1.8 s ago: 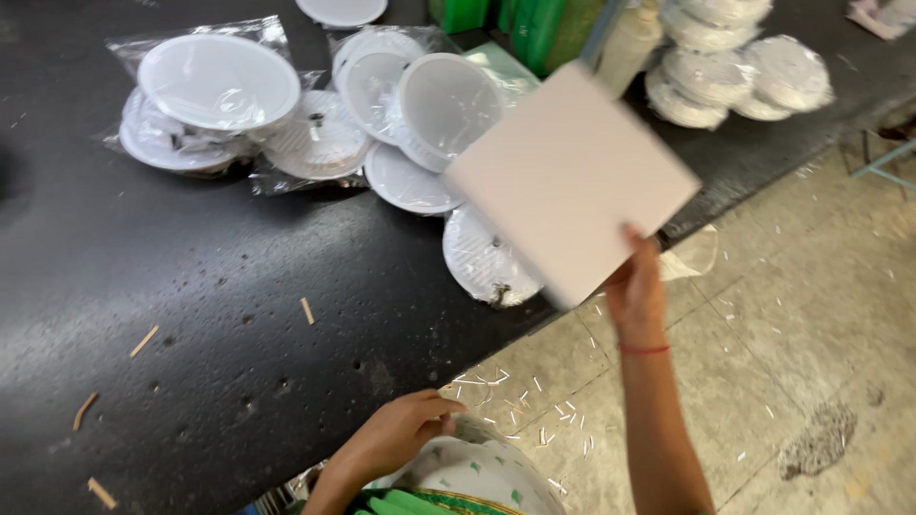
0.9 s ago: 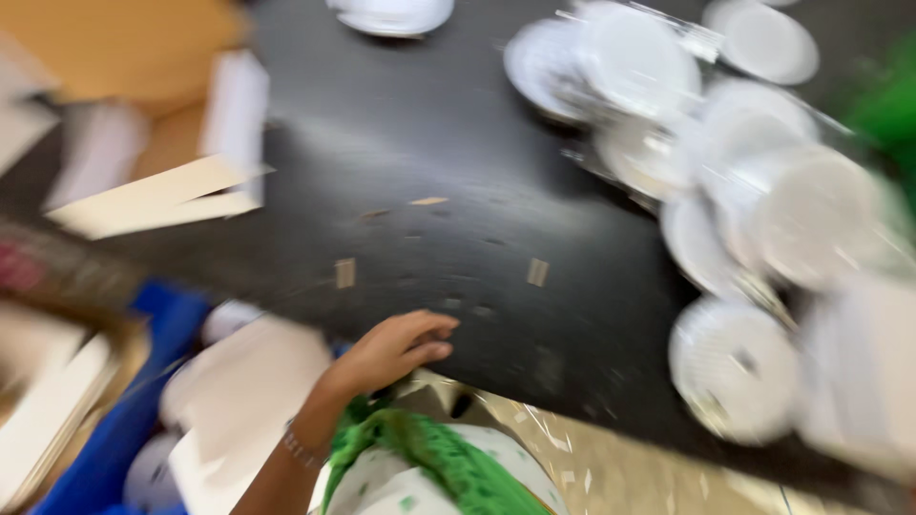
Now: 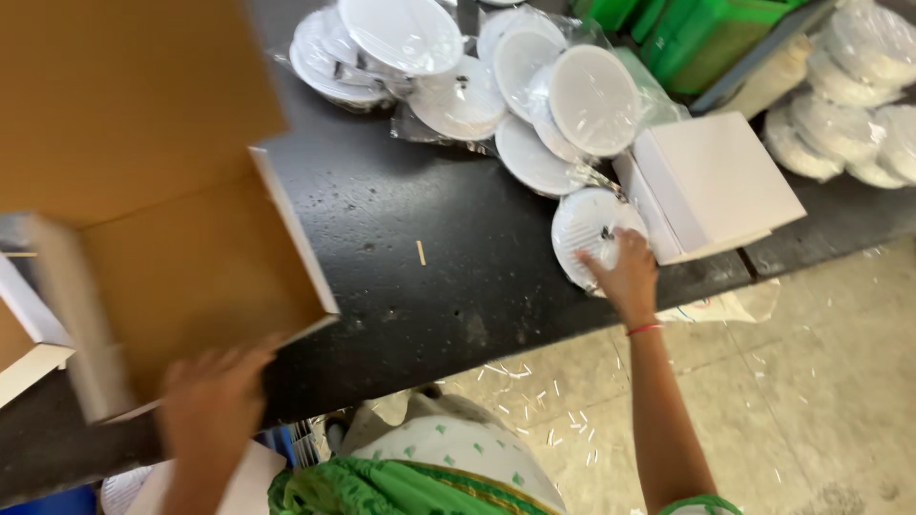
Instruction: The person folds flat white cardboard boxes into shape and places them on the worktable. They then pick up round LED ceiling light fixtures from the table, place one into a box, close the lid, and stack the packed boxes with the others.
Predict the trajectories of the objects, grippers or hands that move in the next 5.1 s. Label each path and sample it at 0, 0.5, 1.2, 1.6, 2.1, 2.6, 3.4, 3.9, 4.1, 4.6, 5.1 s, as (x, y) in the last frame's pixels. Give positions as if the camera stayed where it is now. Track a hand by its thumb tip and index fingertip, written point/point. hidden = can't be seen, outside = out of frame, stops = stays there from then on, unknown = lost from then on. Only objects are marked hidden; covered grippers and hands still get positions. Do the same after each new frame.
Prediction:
white cardboard box: (193, 279) (316, 262) (322, 258) (316, 257) (315, 255) (326, 270) (279, 162) (280, 157) (278, 155) (269, 153) (258, 153)
bagged round LED light: (598, 237) (610, 226) (304, 255) (317, 263) (317, 263) hidden hidden hidden hidden hidden hidden
left hand: (241, 381)/(267, 342) (369, 321)/(372, 296) (275, 329)/(244, 298) (220, 265)/(152, 238) (195, 146)/(139, 100) (271, 355)/(265, 306) (163, 145)/(143, 123) (144, 81)/(138, 76) (147, 85)/(139, 78) (150, 108)/(135, 82) (173, 158)/(162, 150)
right hand: (583, 256)/(620, 231) (597, 256)/(617, 230) (352, 282)/(314, 264) (372, 219)/(370, 201) (368, 126)/(370, 84) (425, 293)/(404, 254) (382, 104)/(374, 76) (379, 73)/(380, 69) (379, 78)/(381, 73) (381, 91)/(373, 62) (370, 128)/(378, 121)

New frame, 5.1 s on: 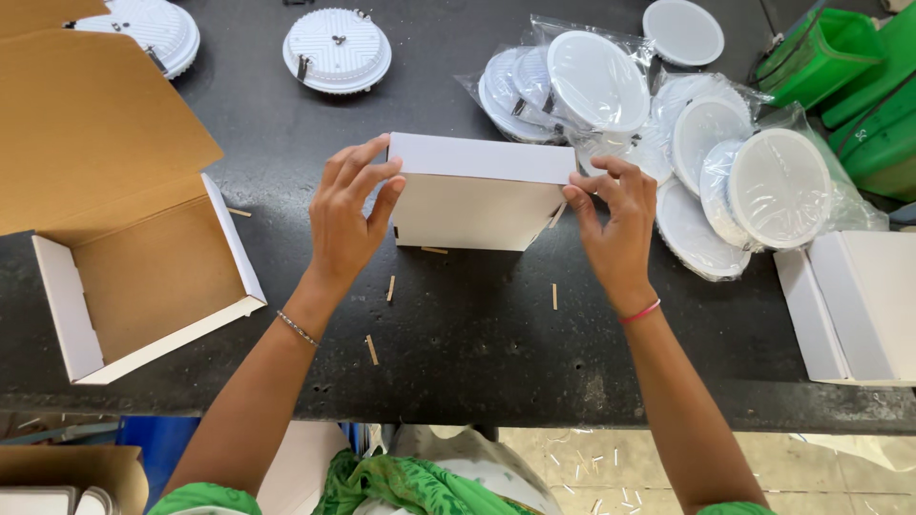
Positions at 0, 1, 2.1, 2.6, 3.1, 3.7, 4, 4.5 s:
white cardboard box: (478, 190) (581, 328) outside outside outside stops
white cardboard box: (149, 279) (149, 279) (149, 279) (149, 279) (252, 262) (467, 298) stops
bagged round LED light: (597, 82) (597, 82) (597, 82) (597, 82) (597, 82) (611, 81) (663, 47) (548, 277)
left hand: (403, 177)/(395, 168) (550, 442)/(578, 403) (659, 451)/(667, 422) (325, 330)/(281, 294) (292, 319)/(303, 303) (495, 376)/(504, 341) (464, 364)/(459, 332) (345, 254)/(300, 221)
right hand: (571, 183)/(580, 179) (649, 364)/(617, 348) outside unknown

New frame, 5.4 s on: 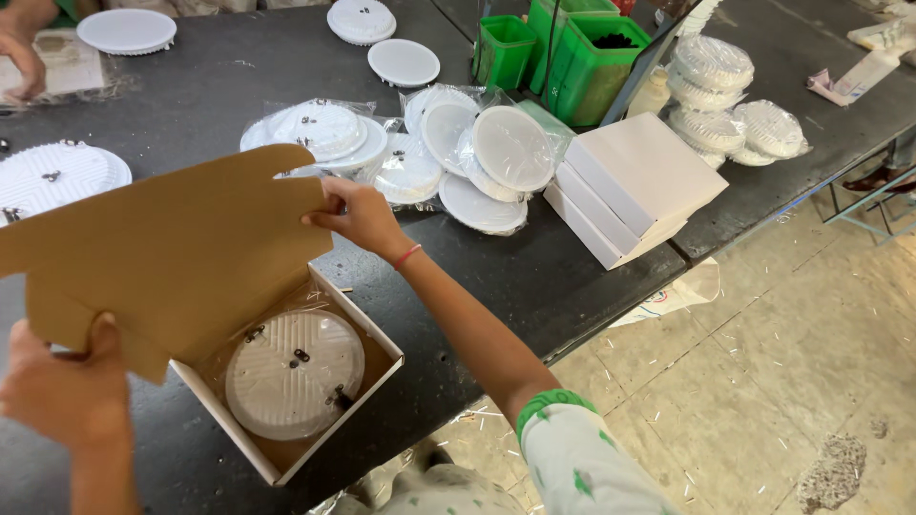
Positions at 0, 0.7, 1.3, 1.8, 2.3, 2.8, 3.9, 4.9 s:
white cardboard box: (286, 372) (311, 375) (302, 352) (228, 257) (226, 252) (225, 255) (377, 340) (589, 351)
left hand: (114, 334)/(76, 338) (229, 450)/(237, 421) (293, 456)/(237, 404) (115, 253)/(81, 252) (69, 216)/(63, 222) (92, 246)/(87, 246) (447, 433)/(471, 401) (471, 277)/(494, 292)
right hand: (309, 222)/(322, 204) (396, 322)/(356, 316) (398, 362)/(363, 318) (292, 176)/(287, 153) (290, 154)/(287, 152) (298, 183)/(287, 165) (454, 314)/(439, 319) (646, 310)/(615, 317)

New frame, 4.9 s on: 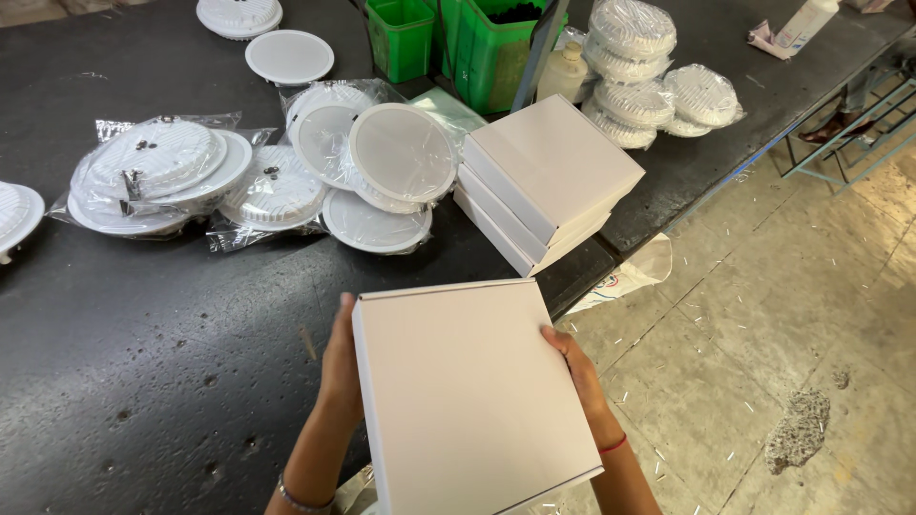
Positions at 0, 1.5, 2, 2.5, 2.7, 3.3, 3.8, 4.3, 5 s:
white cardboard box: (472, 393) hidden hidden hidden hidden hidden (513, 149) stops
white cardboard box: hidden hidden hidden hidden outside outside outside (121, 393) (181, 401)
bagged round LED light: (402, 152) (402, 152) (402, 152) (402, 152) (402, 152) (402, 152) (402, 152) (411, 135) (341, 306)
left hand: (352, 311)/(386, 321) (243, 487)/(254, 487) outside unknown

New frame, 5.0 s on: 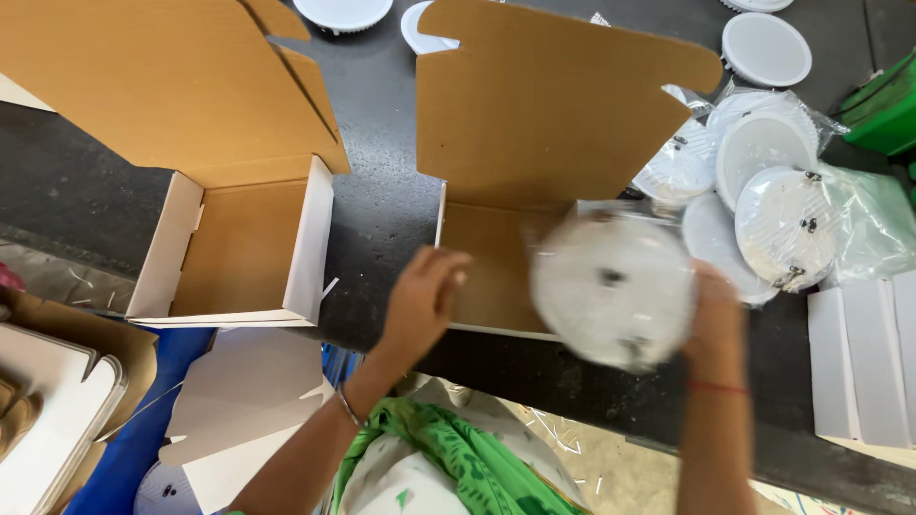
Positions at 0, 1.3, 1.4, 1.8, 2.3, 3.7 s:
white cardboard box: (508, 265) (492, 276) (491, 278) (495, 259) (528, 155) (522, 175)
left hand: (461, 276)/(465, 259) (407, 285)/(437, 271) (419, 321)/(434, 282) (427, 320)/(432, 248) (454, 117)/(440, 97) (470, 174)/(444, 105)
right hand: (703, 273)/(685, 267) (581, 321)/(568, 295) (569, 348)/(565, 299) (559, 340)/(567, 285) (634, 150)/(639, 124) (668, 197)/(643, 190)

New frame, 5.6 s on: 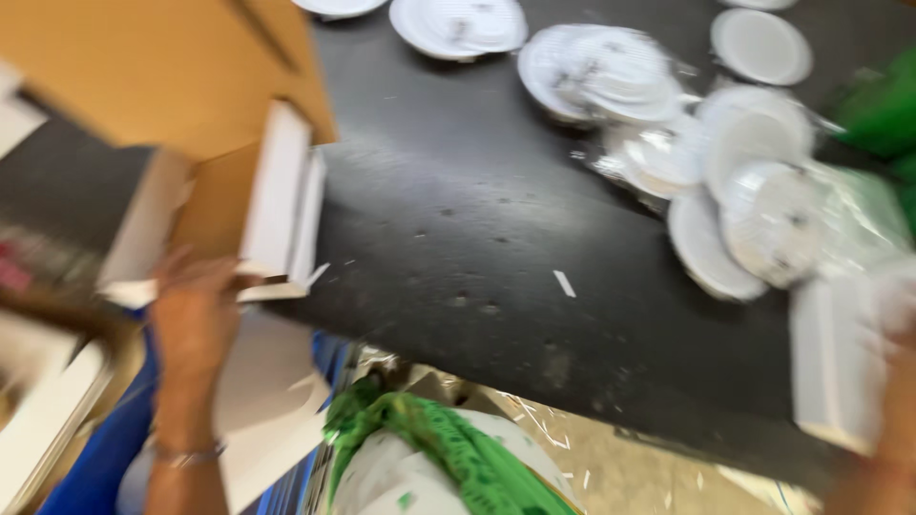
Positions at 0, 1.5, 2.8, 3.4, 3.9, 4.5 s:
white cardboard box: (212, 207) (457, 251) (460, 239) (472, 239) (507, 129) (515, 125)
bagged round LED light: (776, 222) (519, 219) (462, 236) hidden hidden hidden
left hand: (235, 275)/(249, 273) (394, 225)/(402, 206) (429, 160)/(427, 102) (398, 305)/(408, 257) (452, 91)/(429, 48) (458, 23)/(452, 23)
right hand: (877, 298)/(894, 290) (556, 208)/(573, 186) (566, 227)/(589, 185) (515, 339)/(532, 287) (612, 131)/(636, 111) (637, 94)/(633, 99)

